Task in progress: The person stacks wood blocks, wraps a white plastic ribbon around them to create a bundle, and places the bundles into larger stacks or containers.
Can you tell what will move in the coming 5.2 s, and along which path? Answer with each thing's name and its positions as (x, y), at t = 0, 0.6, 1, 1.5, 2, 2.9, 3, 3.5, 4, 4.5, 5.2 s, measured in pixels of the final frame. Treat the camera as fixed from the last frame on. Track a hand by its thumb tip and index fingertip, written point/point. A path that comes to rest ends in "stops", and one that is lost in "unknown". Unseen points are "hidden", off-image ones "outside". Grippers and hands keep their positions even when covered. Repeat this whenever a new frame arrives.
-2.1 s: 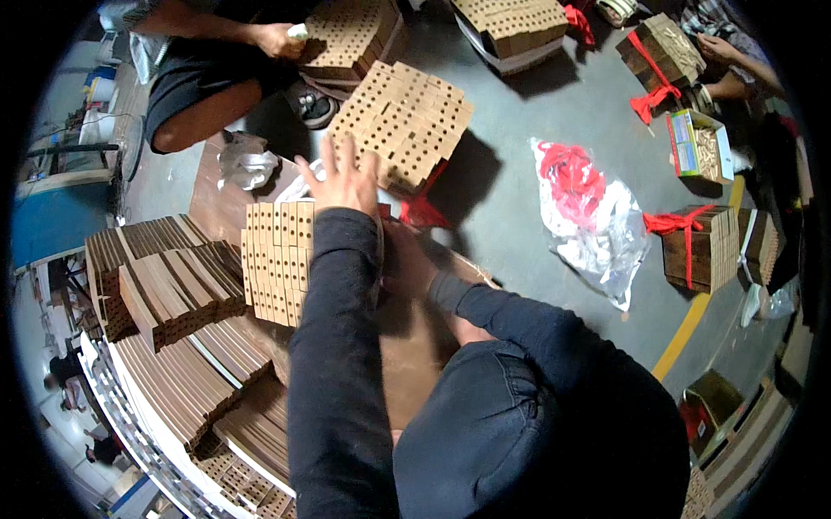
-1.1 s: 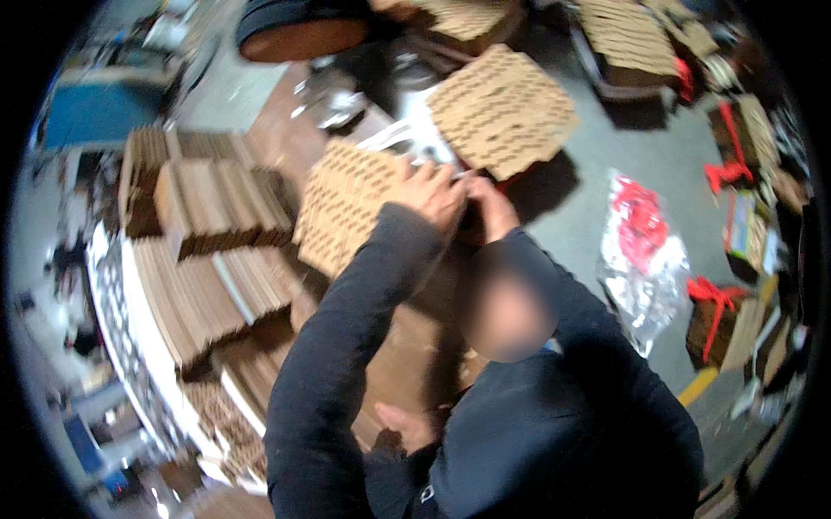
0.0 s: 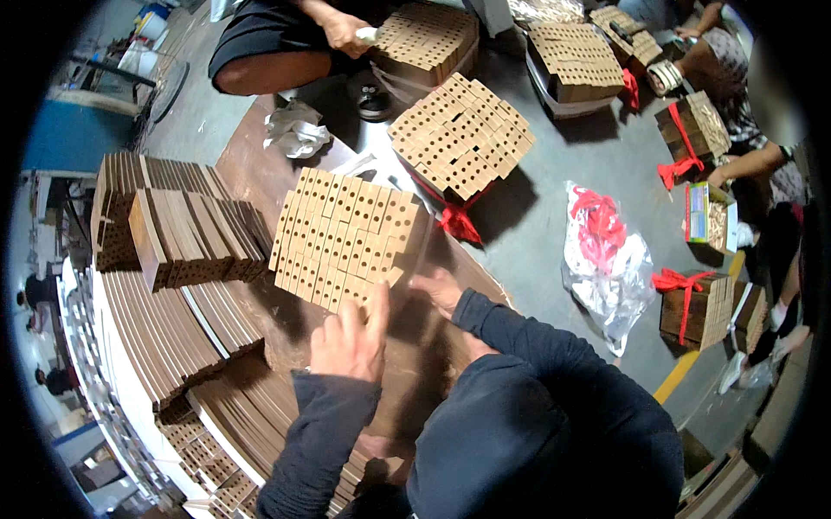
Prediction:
wood block bundle tied with white ribbon: (348, 240) (344, 246) (357, 248) (369, 240) (354, 242) stops
left hand: (371, 341)/(378, 281) (385, 304)/(401, 266) (383, 309)/(393, 275) (371, 327)/(351, 271) (403, 258)/(399, 207) (419, 259)/(388, 202) stops
right hand: (409, 279)/(400, 270) (405, 291)/(394, 281) (407, 293)/(399, 283) (411, 294)/(408, 287) (419, 285)/(415, 277) (522, 142)/(534, 139) (505, 137)/(511, 135) (480, 120)/(508, 120) (484, 115)/(508, 114) (455, 124)/(458, 122) (457, 123)/(460, 126)

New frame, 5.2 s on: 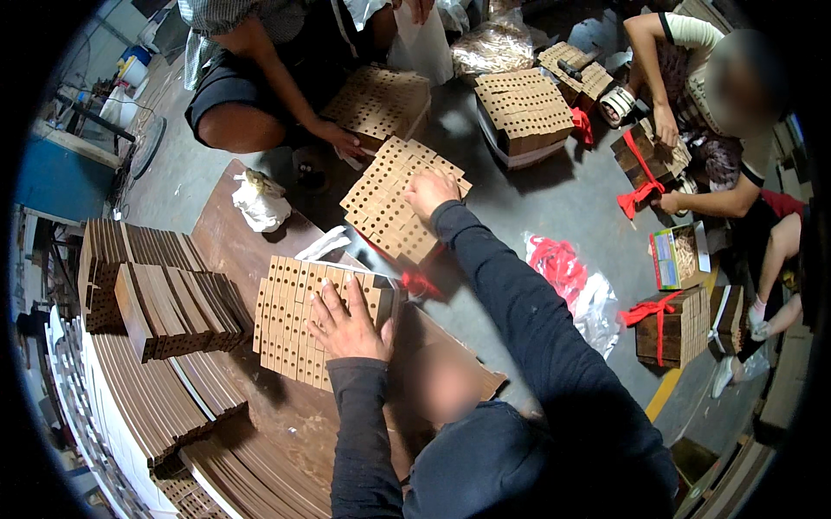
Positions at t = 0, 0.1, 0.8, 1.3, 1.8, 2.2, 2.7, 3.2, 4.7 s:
wood block bundle tied with white ribbon: (322, 320) (322, 320) (322, 320) (322, 320) (323, 325) (334, 325) (357, 319) (365, 316) (364, 316)
wood block bundle tied with red ribbon: (403, 199) (378, 106) stops
plastic bag of red and white ribbons: (574, 288) (574, 288) (574, 288) (606, 354) (607, 362) stops
wood block bundle tied with white ribbon: (379, 108) (379, 108) (379, 108) (379, 108) (379, 108) (379, 108) (498, 176) (521, 195) (625, 224)
left hand: (382, 325)/(346, 280) (378, 324)/(341, 279) (374, 324)/(343, 276) (386, 321)/(346, 277) (235, 331)/(232, 322) (265, 334)/(290, 321) (298, 375)/(319, 358) (332, 368)/(293, 345) (305, 382)/(328, 359)
right hand: (410, 194)/(414, 195) (415, 196)/(418, 199) (526, 302)/(529, 265) (572, 351)/(574, 338) (405, 306)/(401, 300) (413, 293)/(418, 281) (500, 229)/(496, 229) (438, 227)/(441, 228) (482, 274)/(485, 272)

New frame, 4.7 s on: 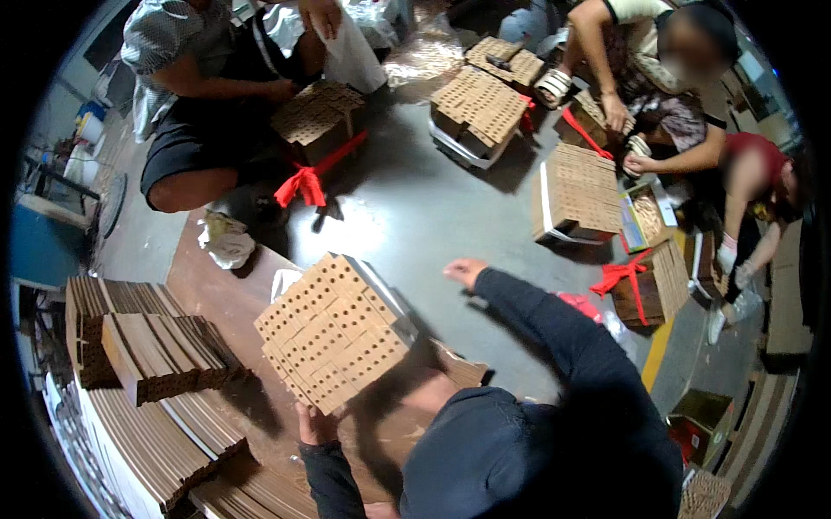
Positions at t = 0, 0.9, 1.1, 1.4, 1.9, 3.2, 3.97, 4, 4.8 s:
wood block bundle tied with white ribbon: (334, 332) (405, 203) (404, 204) (403, 191) (366, 180) stops
long white ribbon: hidden hidden hidden hidden hidden (592, 355) (650, 334) (658, 329) (575, 467)
left hand: (292, 406)/(311, 382) (363, 274)/(363, 272) (360, 324)/(363, 316) (370, 398)/(375, 390) (341, 435)/(339, 427) (387, 366)/(382, 362) (364, 397)/(362, 392) (363, 397)/(360, 392) (240, 391)/(195, 297)
right hand: (443, 274)/(446, 271) (438, 193)/(441, 181) (453, 203)/(455, 200) (457, 190)/(435, 188) (472, 339)/(474, 347) (607, 357)/(606, 355) (671, 316)/(673, 311) (683, 308)/(685, 304) (119, 431)/(161, 342)

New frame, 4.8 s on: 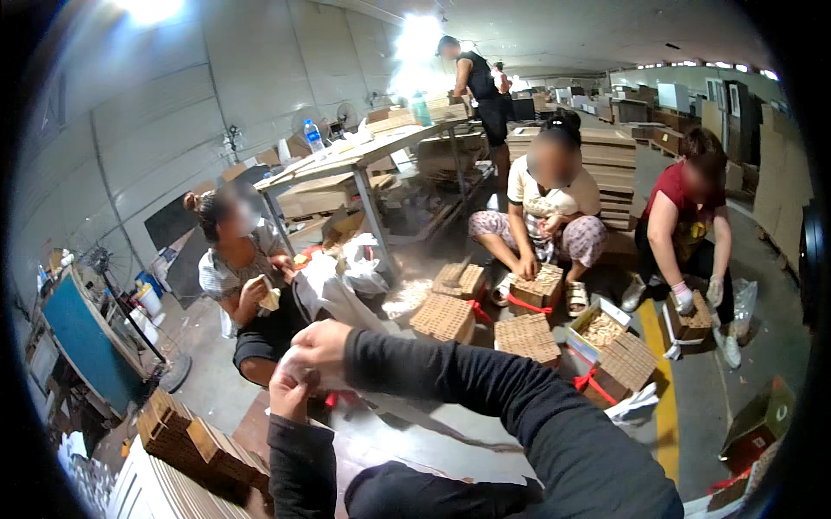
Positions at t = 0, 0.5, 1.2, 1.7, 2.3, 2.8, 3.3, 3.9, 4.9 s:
long white ribbon: (409, 415) (308, 382) outside hidden outside outside (361, 491) (324, 478) (324, 478)
small stack of wood blocks: (210, 447) (210, 447) (210, 447) (210, 447) (210, 447) (210, 447) (210, 447) (210, 447) (279, 502)
left hand: (310, 377)/(306, 355) (232, 429)/(236, 426) unknown
right hand: (293, 354)/(300, 356) (379, 345)/(379, 337) (347, 354)/(345, 355) (334, 460)/(329, 457) (303, 451)/(294, 452) (347, 445)/(337, 434) (346, 413)/(340, 404) (309, 426)/(313, 424) (287, 505)/(282, 482)

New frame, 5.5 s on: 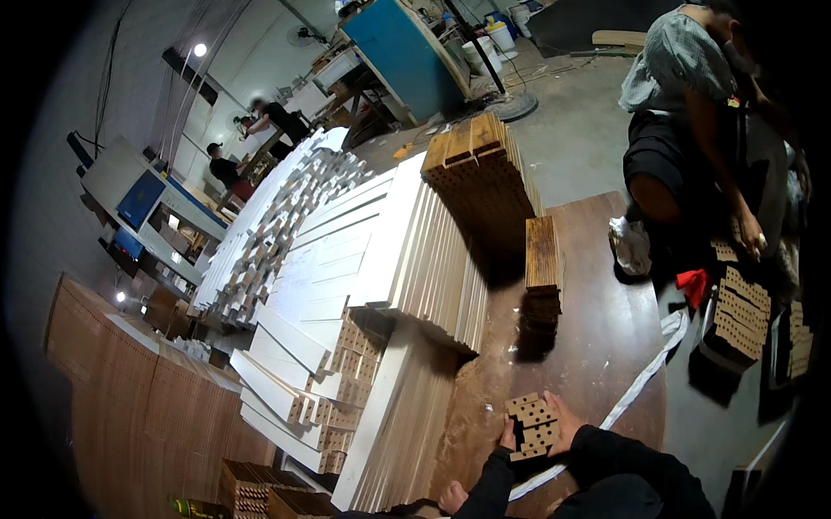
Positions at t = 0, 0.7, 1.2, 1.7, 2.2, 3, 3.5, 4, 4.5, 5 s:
small stack of wood blocks: (532, 426) (523, 419) (545, 411) (543, 420) (619, 406) (639, 394) (647, 392) stops
small stack of wood blocks: (541, 257) (541, 257) (541, 257) (541, 257) (541, 257) (541, 257) (531, 261) (536, 371) (514, 427) (512, 434)
left hand: (502, 414)/(523, 404) (492, 408)/(522, 401) (523, 415)/(513, 389) (511, 433)/(513, 418) (605, 417)/(628, 413) (590, 386)/(570, 377) (516, 273)/(531, 287) (509, 360)/(526, 349) (480, 398)/(515, 388) (517, 408)/(503, 405)
right hand: (544, 455)/(549, 393) (543, 451)/(541, 385) (569, 405)/(535, 407) (565, 405)/(539, 412) (619, 416)/(626, 372) (645, 380)/(647, 358) (538, 276)/(552, 268) (533, 388)/(563, 348) (534, 450)/(538, 388) (558, 408)/(517, 425)

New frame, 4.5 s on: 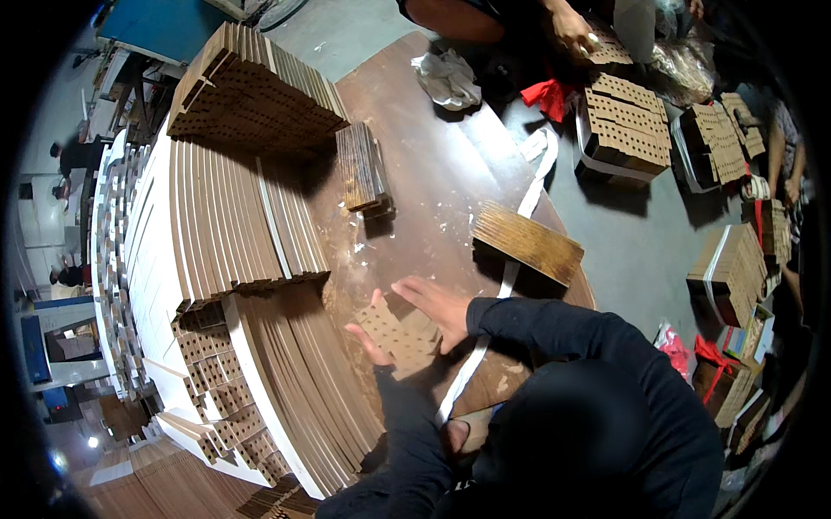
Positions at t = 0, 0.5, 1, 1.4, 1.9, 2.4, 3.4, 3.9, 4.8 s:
small stack of wood blocks: (403, 333) (410, 338) (453, 298) (531, 249) (503, 250) (541, 240) (541, 205) (514, 210) (514, 210)
small stack of wood blocks: (362, 169) (362, 169) (362, 169) (362, 169) (362, 169) (362, 169) (362, 169) (366, 188) (368, 366)
left hand: (345, 327)/(379, 291) (389, 318)/(381, 313) (455, 339)/(444, 290) (525, 265)/(488, 233) (548, 274)/(501, 250) (481, 304)/(478, 308) (408, 228)/(372, 232) (402, 225)/(370, 232) (325, 387)/(339, 336)
right hand: (439, 348)/(398, 285) (437, 293)/(405, 330) (460, 319)/(429, 242) (529, 217)/(520, 216) (536, 263)/(514, 207) (545, 240)/(530, 207) (569, 158)/(547, 168) (693, 300)/(597, 287) (410, 367)/(374, 306)

